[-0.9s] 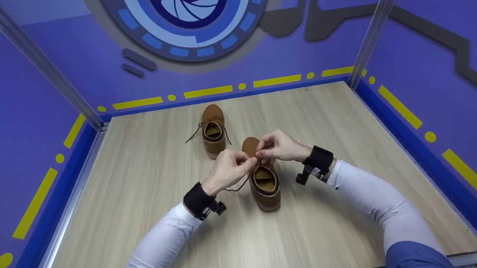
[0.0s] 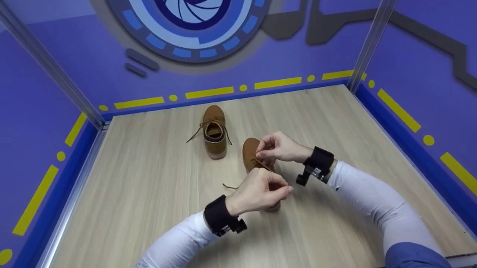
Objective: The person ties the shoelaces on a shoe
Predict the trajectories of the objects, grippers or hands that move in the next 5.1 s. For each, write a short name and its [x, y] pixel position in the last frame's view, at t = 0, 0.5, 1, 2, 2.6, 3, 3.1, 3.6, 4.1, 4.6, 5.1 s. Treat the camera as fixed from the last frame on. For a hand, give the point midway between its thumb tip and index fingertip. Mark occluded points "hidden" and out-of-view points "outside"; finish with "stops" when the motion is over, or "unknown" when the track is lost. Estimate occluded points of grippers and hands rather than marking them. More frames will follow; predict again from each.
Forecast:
left hand: [292, 195] [269, 166] [265, 159] [261, 159] [260, 159] [260, 159] [260, 158] [260, 158] [257, 157] [254, 161] [250, 164]
right hand: [261, 158] [262, 158] [263, 158] [264, 166] [261, 162] [262, 160] [261, 160] [261, 155] [264, 155] [271, 155] [275, 156]

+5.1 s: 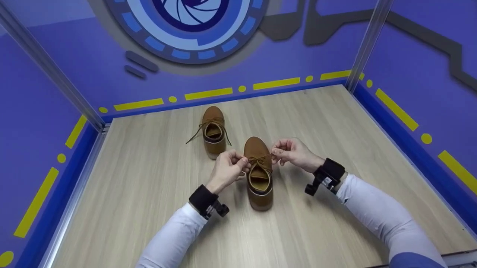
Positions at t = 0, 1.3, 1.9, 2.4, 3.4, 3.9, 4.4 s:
brown lace-up shoe: [259, 173] [259, 173] [259, 171] [256, 160] [253, 139] [250, 132] [248, 127]
left hand: [250, 164] [248, 171] [254, 172] [253, 161] [248, 139] [244, 131] [243, 128]

